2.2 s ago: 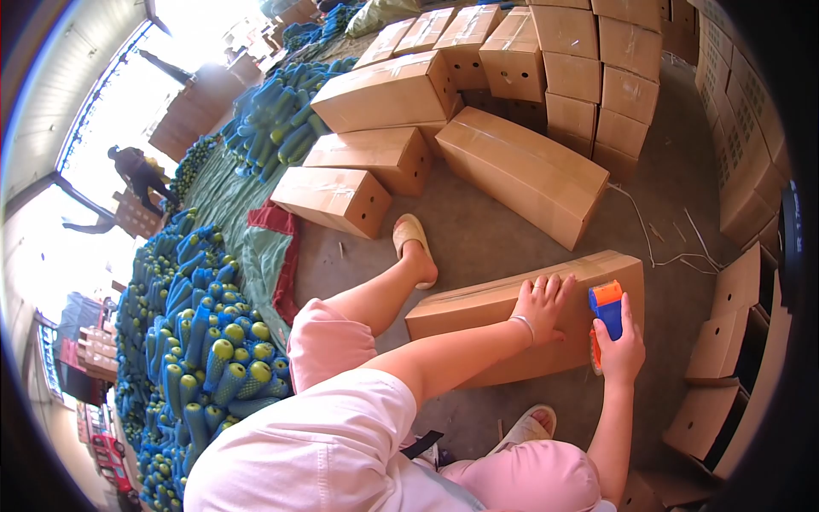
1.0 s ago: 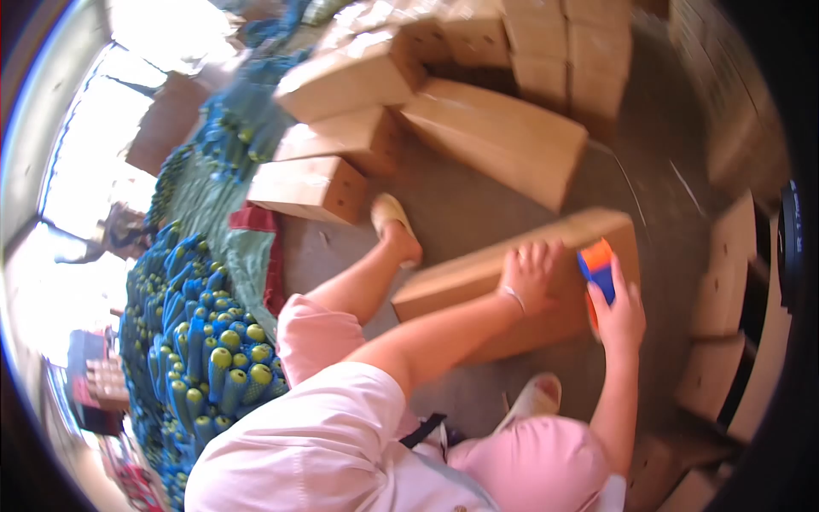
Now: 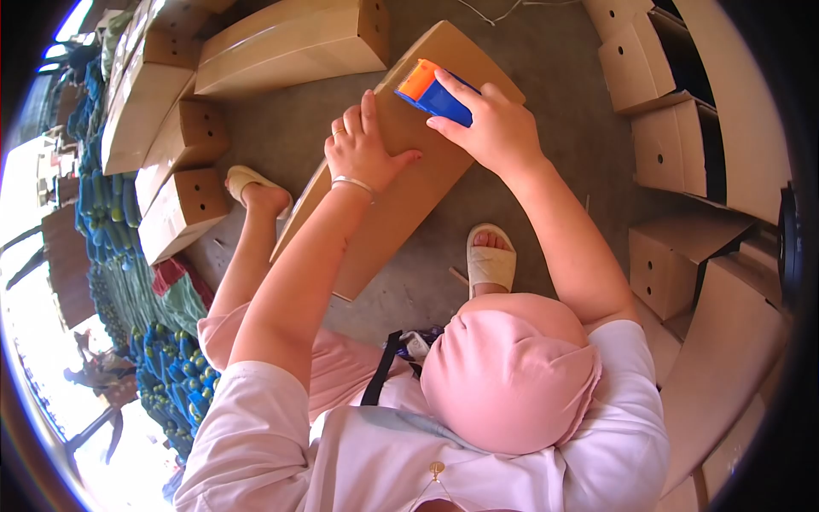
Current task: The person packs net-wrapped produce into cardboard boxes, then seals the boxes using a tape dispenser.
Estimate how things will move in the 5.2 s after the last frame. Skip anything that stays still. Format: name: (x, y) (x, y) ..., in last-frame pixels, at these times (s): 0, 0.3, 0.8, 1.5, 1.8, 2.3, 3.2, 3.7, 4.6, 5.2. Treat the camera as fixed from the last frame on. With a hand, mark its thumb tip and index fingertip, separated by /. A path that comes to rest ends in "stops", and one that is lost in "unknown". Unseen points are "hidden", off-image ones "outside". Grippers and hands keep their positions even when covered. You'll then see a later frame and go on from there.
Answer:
blue and orange tape dispenser: (434, 93) (433, 93) (512, 170) (516, 186) (528, 202) (472, 140) (590, 222) hidden (324, 472) (366, 445)
long cardboard box: (399, 166) (399, 166) (400, 155) (399, 141) (395, 141) (389, 141) (417, 179) (429, 201) (424, 232) (451, 257)
left hand: (416, 157)/(364, 93) (415, 157)/(364, 93) (400, 144)/(355, 83) (386, 133)/(350, 75) (379, 129)/(349, 74) (372, 125)/(343, 78) (445, 219)/(456, 175) (370, 282)/(323, 229) (393, 274)/(349, 227) (412, 322)/(424, 298)
right hand: (436, 124)/(444, 75) (437, 123)/(443, 75) (507, 198)/(517, 153) (526, 227)/(525, 176) (528, 237)/(535, 195) (478, 167)/(476, 139) (593, 232)/(605, 208) unknown

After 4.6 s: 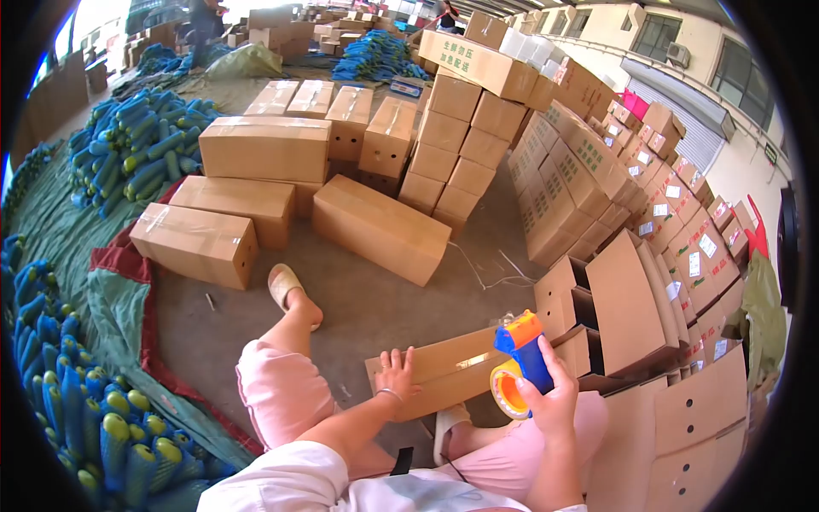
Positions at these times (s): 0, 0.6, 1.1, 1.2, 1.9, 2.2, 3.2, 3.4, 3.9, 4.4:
blue and orange tape dispenser: (525, 356) (502, 392) (482, 410) (476, 410) (460, 402) (468, 432) (465, 441) (464, 440) (425, 353) (446, 405)
long cardboard box: (442, 371) (456, 387) (465, 389) (464, 385) (464, 385) (464, 385) (463, 406) (460, 397) (461, 361) (450, 354)
left hand: (417, 389)/(409, 348) (419, 426)/(440, 404) (443, 400)/(434, 398) (446, 378)/(444, 395) (443, 369)/(439, 377) (427, 343)/(417, 346) (406, 385)/(401, 387) (427, 360)/(416, 376) (400, 370)/(389, 354) (404, 399)/(396, 355)
right hand: (521, 383)/(544, 338) (497, 415)/(519, 376) (479, 434)/(495, 398) (471, 436)/(488, 400) (456, 431)/(471, 395) (460, 456)/(476, 423) (459, 466)/(472, 433) (458, 464)/(473, 431) (420, 366)/(431, 344) (440, 423)/(449, 396)

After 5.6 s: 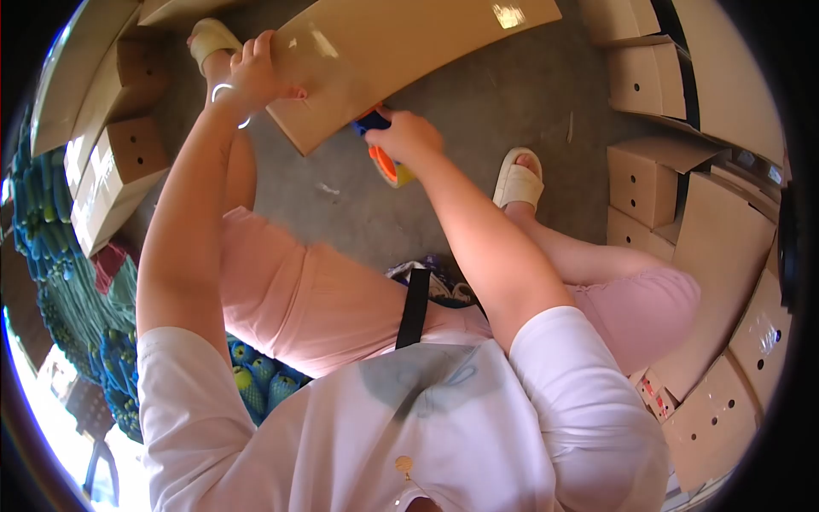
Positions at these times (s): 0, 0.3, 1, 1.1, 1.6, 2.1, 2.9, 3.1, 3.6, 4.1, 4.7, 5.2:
blue and orange tape dispenser: (377, 134) (436, 187) (578, 137) (568, 133) (532, 43) (641, 54) (658, 118) (662, 121) (641, 108) (638, 88) (534, 192) (571, 157)
long cardboard box: (390, 51) (437, 37) (482, 138) (469, 127) (458, 87) outside hidden hidden hidden hidden hidden hidden
long cardboard box: (729, 77) (729, 77) (729, 77) (729, 77) (729, 77) (729, 77) (729, 77) (729, 77) (729, 77) (730, 62) (474, 4) (388, 99)
left hand: (299, 94)/(268, 32) (327, 136)/(291, 74) (364, 174)/(325, 131) (343, 153)/(293, 126) (345, 143)/(346, 158) (462, 111)/(480, 123) (627, 16)/(625, 20) (625, 14)/(625, 21) unknown
right hand: (374, 137)/(384, 109) (419, 189)/(417, 172) (593, 133)/(580, 96) (590, 125)/(573, 93) (555, 43)/(551, 29) (661, 74)/(635, 26) (673, 138)/(664, 114) (676, 141)/(668, 117) (649, 127)/(648, 103) (639, 102)/(642, 76) (555, 215)/(544, 163) (608, 200)/(559, 108)

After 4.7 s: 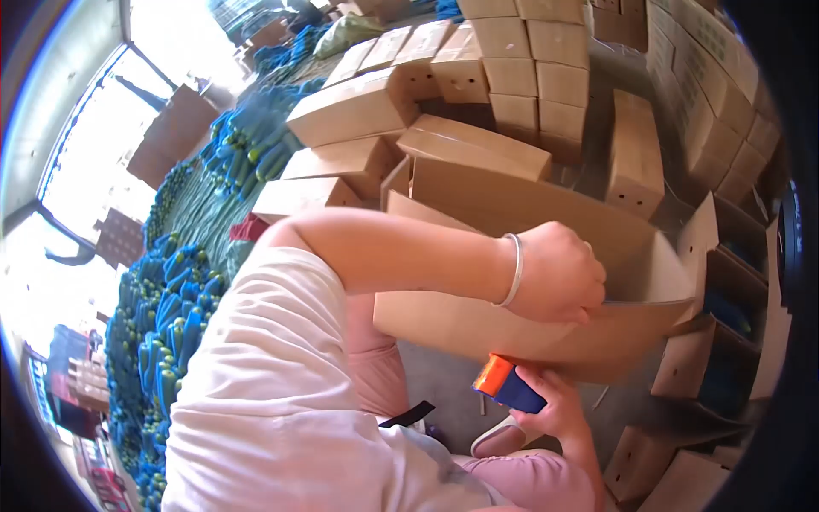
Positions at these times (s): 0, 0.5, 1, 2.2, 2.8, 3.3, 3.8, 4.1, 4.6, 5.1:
blue and orange tape dispenser: (509, 387) (536, 372) (595, 334) (573, 326) (552, 345) (561, 320) (537, 286) (482, 267) (484, 269) (503, 284)
long cardboard box: (531, 275) (482, 307) (488, 311) (527, 308) (532, 305) (524, 308) (523, 310) (523, 301) stops
left hand: (578, 318)/(570, 303) (473, 356)/(470, 344) (402, 261)/(393, 232) (451, 297)/(445, 291) (517, 250)/(525, 230) (484, 327)/(509, 279) (458, 267)/(458, 239) (454, 253)/(456, 247) (463, 249)/(470, 261) (426, 224)/(425, 232)
right hand: (518, 412)/(521, 371) (541, 401)/(549, 346) (608, 351)/(617, 316) (578, 349)/(581, 310) (562, 343)/(560, 329) (565, 338)/(575, 307) (541, 312)/(547, 270) (485, 298)/(488, 253) (484, 302)/(491, 255) (511, 309)/(507, 273)

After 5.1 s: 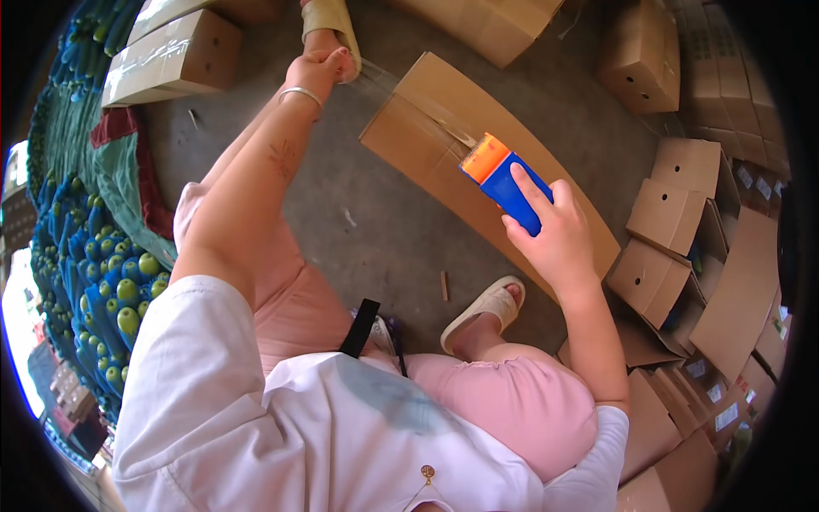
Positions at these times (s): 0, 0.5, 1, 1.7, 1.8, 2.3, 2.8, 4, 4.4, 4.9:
blue and orange tape dispenser: (504, 182) (501, 176) (593, 275) (610, 296) (610, 297) (588, 298) (582, 256) (598, 350) (594, 350) (578, 359)
long cardboard box: (486, 173) (486, 173) (499, 187) (512, 204) (516, 205) (524, 212) (531, 217) (551, 272) (559, 286) (559, 286)
left hand: (349, 55)/(345, 65) (398, 61)/(387, 80) (432, 80)/(397, 51) (579, 224)/(592, 201) (577, 224)/(591, 201) (547, 208)/(564, 185) (531, 174)/(551, 150) (523, 292)/(563, 262) (603, 318)/(592, 308) (586, 185)/(577, 178)
right hand: (513, 221)/(515, 168) (502, 217)/(508, 165) (594, 305)/(602, 272) (608, 320)/(618, 295) (607, 319)/(617, 294) (581, 317)/(594, 295) (574, 274)/(588, 255) (582, 368)/(613, 353) (571, 369)/(611, 355) (554, 384)/(592, 361)

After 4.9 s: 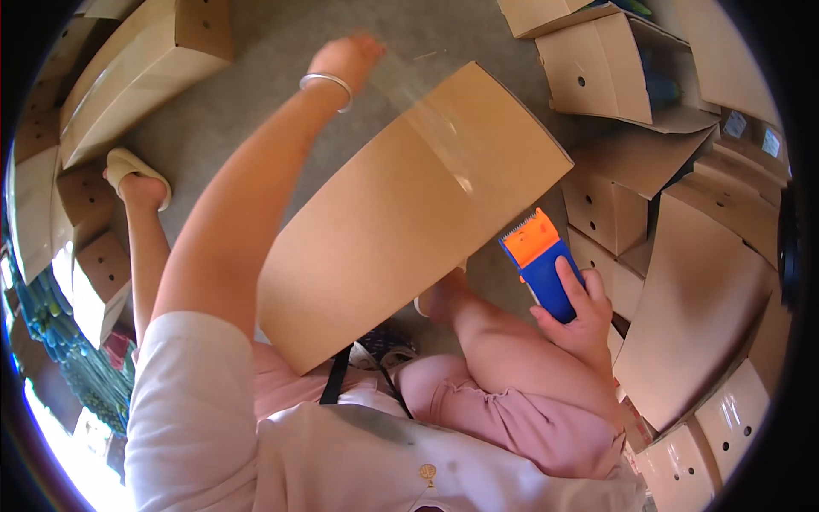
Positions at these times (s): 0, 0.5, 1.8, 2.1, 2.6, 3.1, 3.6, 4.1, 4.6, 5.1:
blue and orange tape dispenser: (544, 262) (494, 182) (411, 112) (417, 100) (625, 248) (311, 465) (323, 395) (347, 391) (349, 366) (237, 277)
long cardboard box: (409, 215) (376, 205) (282, 93) (300, 98) (306, 186) (309, 282) (294, 326) (294, 326) (358, 231) (267, 264)
left hand: (382, 57)/(375, 58) (358, 66)/(341, 37) (271, 84)/(243, 3) (283, 99)/(260, 9) (331, 228)/(298, 155) (335, 316)/(316, 289) (265, 351)/(298, 361) (208, 234)/(214, 225) (252, 198)/(256, 184) (298, 315)/(233, 267)
right hand: (536, 311)/(560, 258) (494, 236)/(519, 174) (416, 147)/(420, 105) (408, 103)/(415, 84) (634, 269)/(652, 228) (355, 475)/(307, 493) (348, 411)/(323, 411) (363, 417)/(349, 391) (363, 393)/(355, 366) (243, 301)/(236, 247)

